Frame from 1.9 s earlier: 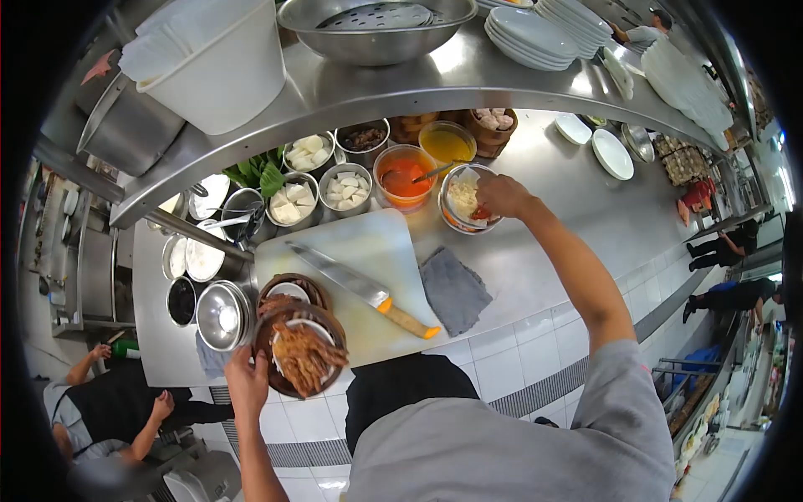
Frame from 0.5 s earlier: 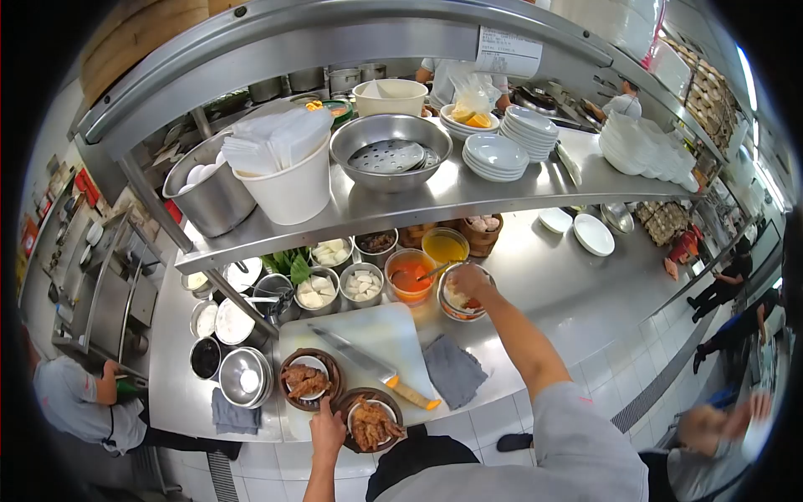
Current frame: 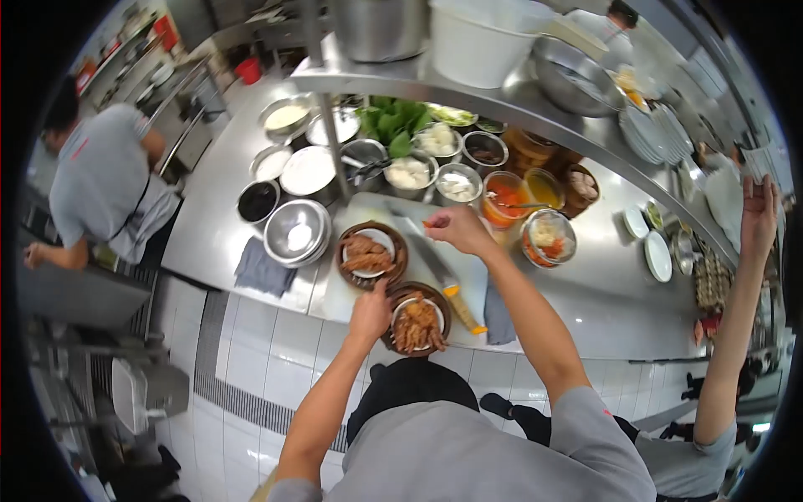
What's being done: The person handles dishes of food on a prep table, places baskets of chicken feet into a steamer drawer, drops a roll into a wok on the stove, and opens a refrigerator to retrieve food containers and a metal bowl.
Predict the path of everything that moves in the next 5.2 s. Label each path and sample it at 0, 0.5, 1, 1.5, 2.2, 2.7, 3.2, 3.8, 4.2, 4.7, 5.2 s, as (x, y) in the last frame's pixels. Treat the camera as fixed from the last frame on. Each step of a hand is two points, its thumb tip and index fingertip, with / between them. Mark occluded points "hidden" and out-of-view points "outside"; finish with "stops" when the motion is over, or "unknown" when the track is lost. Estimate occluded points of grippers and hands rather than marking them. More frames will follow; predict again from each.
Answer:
bamboo steamer basket of chicken feet: (371, 255) (371, 255) (371, 255) (371, 255) (371, 255) (371, 255) (371, 255) (358, 261) (237, 276) (169, 254) (181, 208)
bamboo steamer basket of chicken feet: (415, 320) (415, 326) (416, 320) (414, 322) (416, 320) (417, 319) (416, 320) (389, 347) (277, 377) (210, 291) (202, 248)
left hand: (389, 297)/(383, 278) (388, 298)/(385, 278) (390, 299)/(386, 279) (390, 298)/(385, 279) (389, 296)/(386, 278) (390, 297)/(387, 279) (390, 293)/(386, 277) (370, 310)/(368, 291) (249, 331)/(246, 311) (181, 287)/(174, 272) (181, 237)/(180, 225)
right hand: (429, 230)/(431, 225) (364, 249)/(366, 246) (551, 243)/(546, 240) (558, 238)/(560, 239) (564, 240)/(564, 239) (545, 238)/(544, 232) (549, 228)/(548, 223) (400, 360)/(383, 338) (273, 365)/(265, 354) (510, 343)/(515, 339) (503, 314)/(507, 303)

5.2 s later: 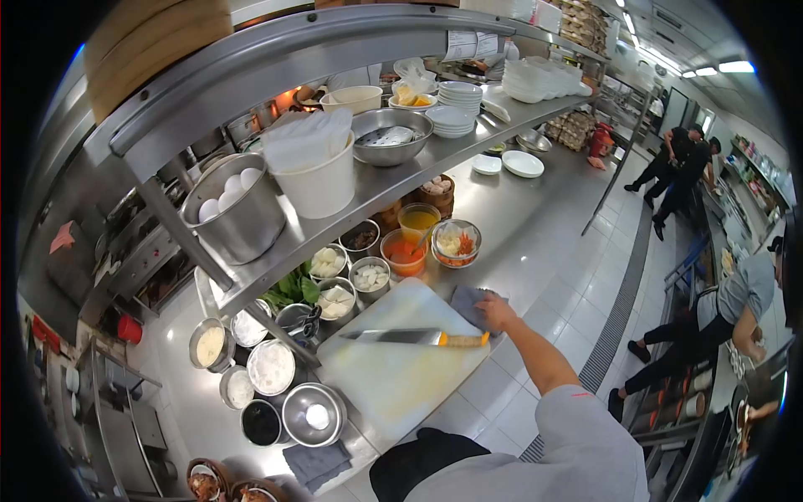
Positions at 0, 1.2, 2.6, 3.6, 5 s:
bamboo steamer basket of chicken feet: (208, 481) (208, 450) (197, 453) (138, 400) (88, 277)
bamboo steamer basket of chicken feet: (258, 493) (246, 486) (234, 490) (160, 444) (94, 289)
left hand: (236, 500)/(224, 493) (215, 480)/(208, 470) outside (153, 491)/(154, 489) (92, 329)/(94, 327)
right hand: (483, 314)/(477, 306) (316, 433)/(304, 423) (223, 469)/(216, 462) (154, 423)/(152, 413) (95, 280)/(94, 279)

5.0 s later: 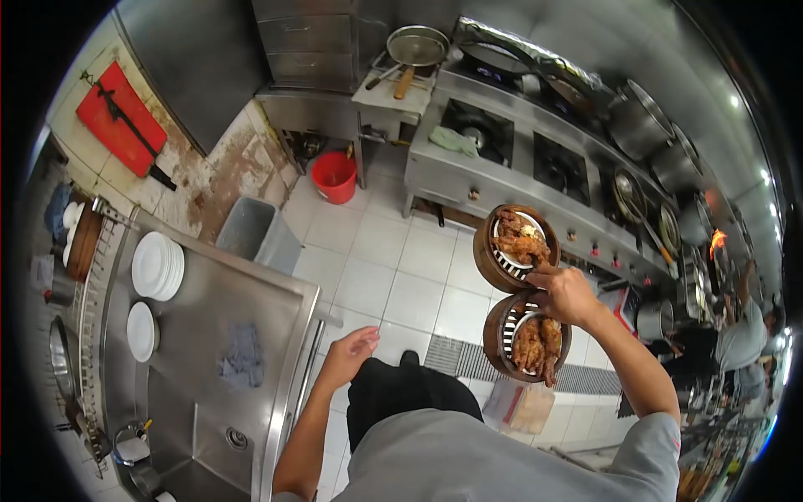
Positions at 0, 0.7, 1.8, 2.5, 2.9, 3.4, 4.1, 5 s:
bamboo steamer basket of chicken feet: (517, 247) (432, 57) (276, 21) (238, 63) stops
bamboo steamer basket of chicken feet: (527, 336) (465, 121) (323, 35) (283, 68) (273, 59) stops
stainless steel steamer drawer: (305, 34) (305, 34) (250, 79) (250, 84) (250, 84) (250, 83) (251, 83) (304, 35)
left hand: (373, 341)/(374, 325) (306, 46)/(308, 49) (238, 89)/(247, 89) (242, 92)/(250, 92) (241, 93)/(250, 93) (241, 91)/(249, 92) (241, 91)/(249, 92) (295, 37)/(300, 36)
right hand: (538, 300)/(532, 279) (470, 93)/(460, 83) (307, 22)/(297, 20) (267, 60)/(256, 60) (283, 52)/(272, 55) (287, 51)/(280, 51) (284, 55)/(282, 54) (372, 52)/(368, 44)

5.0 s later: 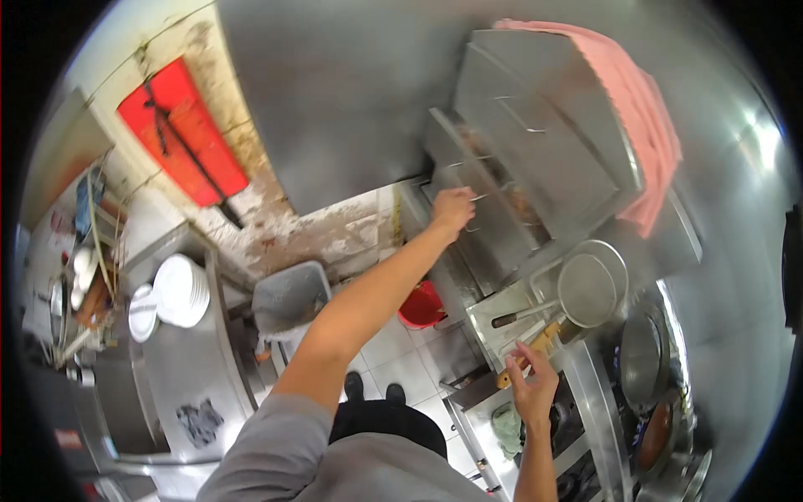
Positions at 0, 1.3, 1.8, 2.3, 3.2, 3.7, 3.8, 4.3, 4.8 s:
round white plate: hidden outside outside outside outside (178, 476) (164, 428) hidden hidden
left hand: (469, 190)/(476, 195) outside outside outside outside (169, 470)/(168, 458) (165, 430)/(164, 419) (205, 447)/(200, 430) outside
right hand: (510, 360)/(519, 341) (191, 422)/(190, 419) (133, 450)/(128, 446) outside outside outside outside outside outside

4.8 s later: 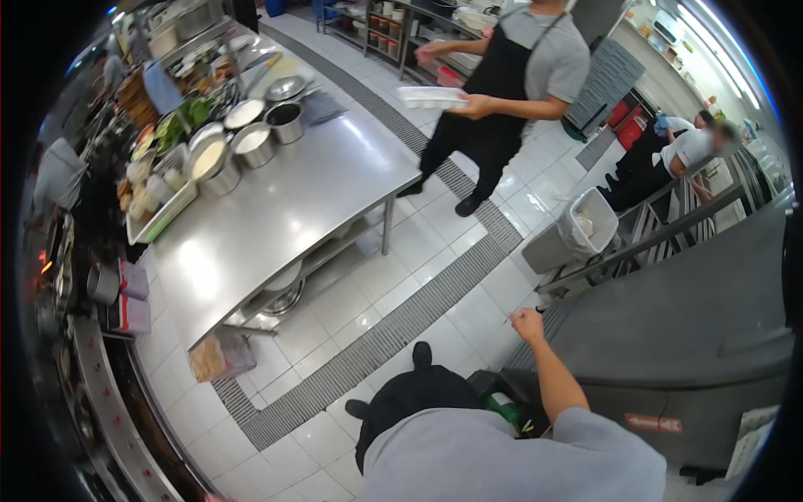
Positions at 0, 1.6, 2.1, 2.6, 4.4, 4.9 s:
left hand: (197, 468)/(192, 463) (539, 82)/(537, 84) (435, 10)/(431, 12) unknown
right hand: (518, 312)/(523, 309) (562, 232)/(561, 233) (533, 124)/(532, 123) unknown

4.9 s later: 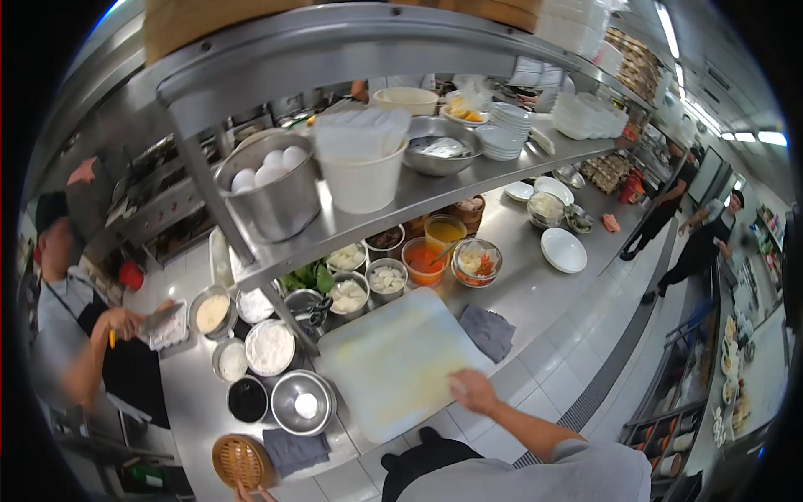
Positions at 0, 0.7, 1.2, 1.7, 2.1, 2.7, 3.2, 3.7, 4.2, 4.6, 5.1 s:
metal bowl of fried rolls: hidden hidden hidden (287, 368) (296, 385) (308, 501) (358, 460) (367, 405) stops
left hand: (261, 489)/(242, 485) outside outside outside outside outside outside outside (252, 501)/(251, 494) (274, 495)/(274, 488) (295, 450)/(295, 441)
right hand: (451, 389)/(449, 378) outside/(328, 498) (311, 455)/(303, 448) (294, 382)/(291, 373) (292, 394)/(295, 387) outside (377, 493)/(370, 492) (376, 435)/(384, 416) (359, 423)/(364, 399) (357, 423)/(358, 404) (359, 423)/(355, 406)

